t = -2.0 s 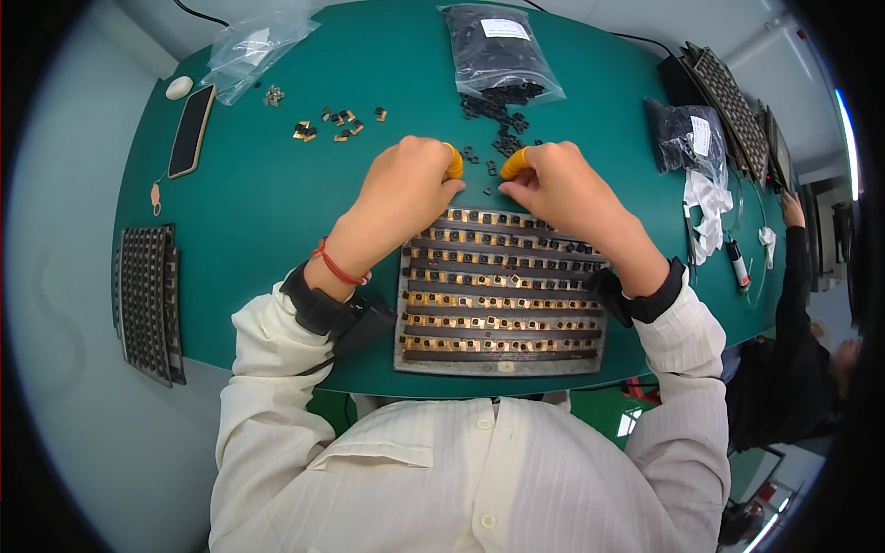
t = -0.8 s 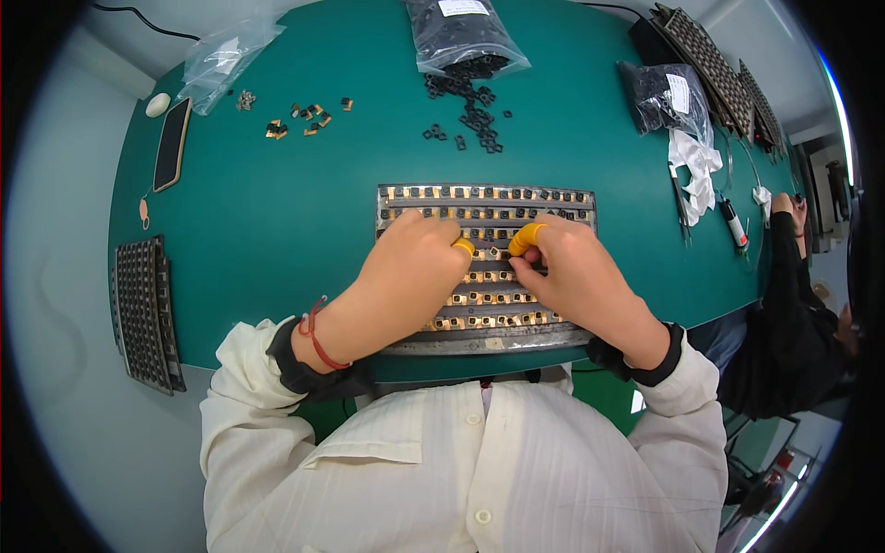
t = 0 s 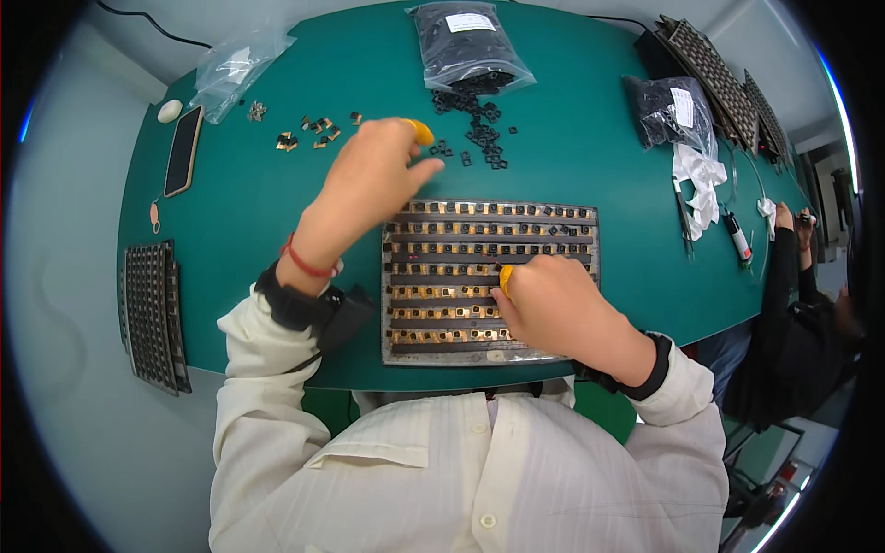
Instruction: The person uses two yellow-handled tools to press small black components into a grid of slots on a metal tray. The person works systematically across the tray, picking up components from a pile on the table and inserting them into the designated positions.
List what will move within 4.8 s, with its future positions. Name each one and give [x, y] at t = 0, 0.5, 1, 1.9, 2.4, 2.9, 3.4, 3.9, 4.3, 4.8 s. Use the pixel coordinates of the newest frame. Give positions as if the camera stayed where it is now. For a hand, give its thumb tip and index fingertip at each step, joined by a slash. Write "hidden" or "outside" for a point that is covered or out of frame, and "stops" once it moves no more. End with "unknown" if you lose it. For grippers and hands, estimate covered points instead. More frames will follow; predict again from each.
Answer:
small black square component: hidden [438, 176] [437, 174] [460, 205] [495, 269] [480, 267] hidden hidden hidden hidden
small black square component: hidden hidden [511, 179] [511, 175] [516, 266] [493, 269] [494, 267] hidden hidden hidden
left hand: [439, 172]/[425, 146] [429, 167]/[421, 158] [433, 176]/[422, 168] [458, 211]/[449, 202] [483, 279]/[468, 276] [478, 313]/[451, 312] [455, 308]/[451, 304] [467, 308]/[462, 307] [439, 162]/[437, 137] [414, 176]/[412, 158]
right hand: [504, 299]/[523, 304] [513, 172]/[521, 159] [523, 168]/[522, 159] [517, 177]/[520, 169] [525, 267]/[531, 259] [500, 275]/[512, 271] [511, 310]/[517, 310] [511, 306]/[517, 301] [529, 200]/[532, 194] [494, 171]/[508, 165]

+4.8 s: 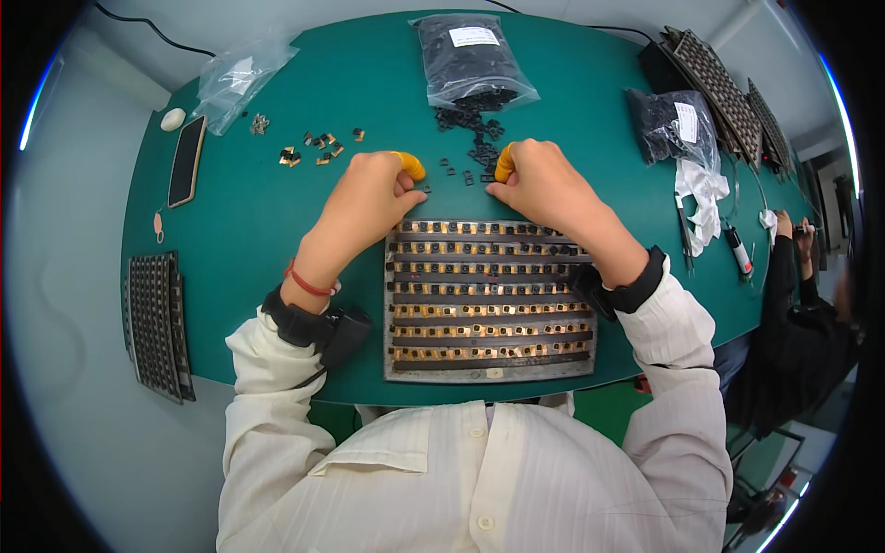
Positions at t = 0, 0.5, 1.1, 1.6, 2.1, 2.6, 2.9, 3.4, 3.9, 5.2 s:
small black square component: [426, 189] [433, 187] [473, 248] [396, 308] [390, 307] [398, 309] [398, 309] [398, 309] [398, 309] hidden
small black square component: hidden [503, 197] [501, 194] [606, 245] [597, 314] [581, 306] [580, 305] [585, 307] hidden hidden
small black square component: hidden hidden hidden hidden hidden hidden hidden [443, 189] [436, 192] [410, 309]
small black square component: hidden hidden hidden hidden hidden hidden hidden hidden [499, 197] [589, 286]
left hand: [417, 193]/[415, 174] [427, 190]/[421, 176] [463, 249]/[456, 236] [389, 313]/[387, 299] [394, 334]/[360, 346] [396, 318]/[369, 313] [423, 197]/[420, 173] [425, 188]/[435, 171] [423, 194]/[421, 179] [405, 318]/[390, 314]
right hand: [497, 189]/[511, 182] [528, 186]/[525, 175] [506, 196]/[513, 189] [611, 253]/[618, 241] [602, 321]/[606, 309] [578, 323]/[597, 329] [575, 325]/[603, 333] [531, 202]/[538, 191] [506, 198]/[511, 193] [593, 294]/[597, 283]

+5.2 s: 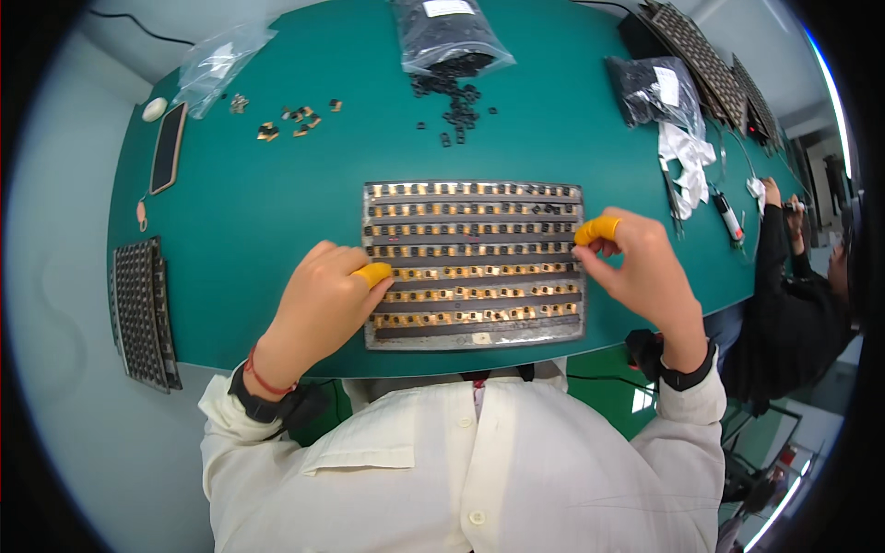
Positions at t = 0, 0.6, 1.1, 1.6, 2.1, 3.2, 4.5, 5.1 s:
small black square component: [575, 246] [557, 268] [558, 267] [559, 269] [559, 269] hidden hidden hidden
small black square component: hidden hidden [420, 127] [408, 160] [409, 162] [404, 276] hidden hidden
small black square component: hidden hidden hidden hidden [476, 154] [553, 261] [547, 268] [547, 268]
left hand: [386, 286]/[370, 282] [387, 295]/[354, 296] [419, 132]/[415, 114] [404, 161]/[395, 155] [403, 163]/[395, 156] [406, 288]/[387, 285] [443, 157]/[427, 152] [424, 161]/[413, 149]
right hand: [580, 254]/[583, 242] [557, 283]/[574, 286] [560, 277]/[584, 279] [464, 147]/[482, 135] [500, 141]/[496, 132] [558, 266]/[560, 254] [548, 255]/[561, 249] [455, 141]/[453, 126]

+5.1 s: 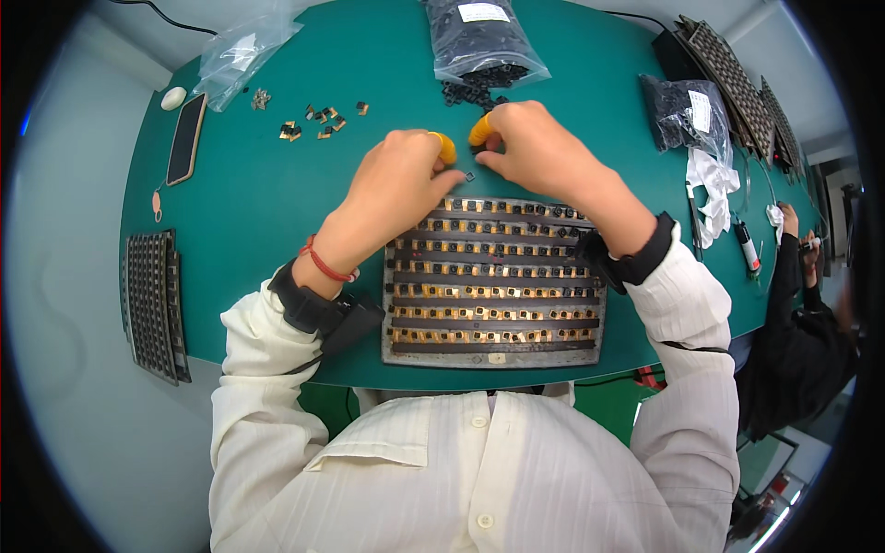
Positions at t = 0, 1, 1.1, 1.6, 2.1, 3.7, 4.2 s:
small black square component: [469, 176] [465, 163] [463, 165] [458, 225] [438, 290] hidden hidden
small black square component: [476, 151] [507, 176] [542, 215] [551, 291] [552, 294] hidden hidden
small black square component: hidden hidden hidden hidden hidden [494, 165] [550, 243]
left hand: [452, 173]/[441, 160] [463, 170]/[453, 156] [464, 166]/[450, 159] [452, 230]/[444, 219] [434, 299]/[424, 286] [452, 154]/[444, 145] [461, 164]/[453, 156]
right hand: [485, 155]/[484, 138] [517, 180]/[520, 171] [552, 219]/[557, 209] [557, 299]/[568, 299] [544, 315]/[567, 328] [504, 168]/[507, 161] [556, 247]/[560, 237]

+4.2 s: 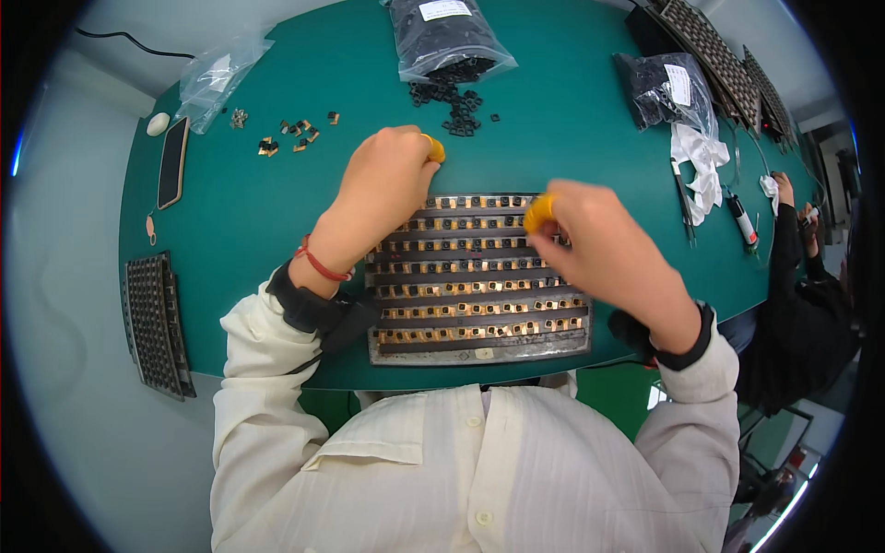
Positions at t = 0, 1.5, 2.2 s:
small black square component: [440, 162] [434, 290] hidden
bunch of small black components: [463, 71] [450, 75] [451, 114]
left hand: [436, 162]/[428, 155] [444, 323]/[414, 325] [438, 278]/[416, 270]
right hand: [536, 237]/[540, 226] [480, 95]/[463, 78] [470, 115]/[459, 102]

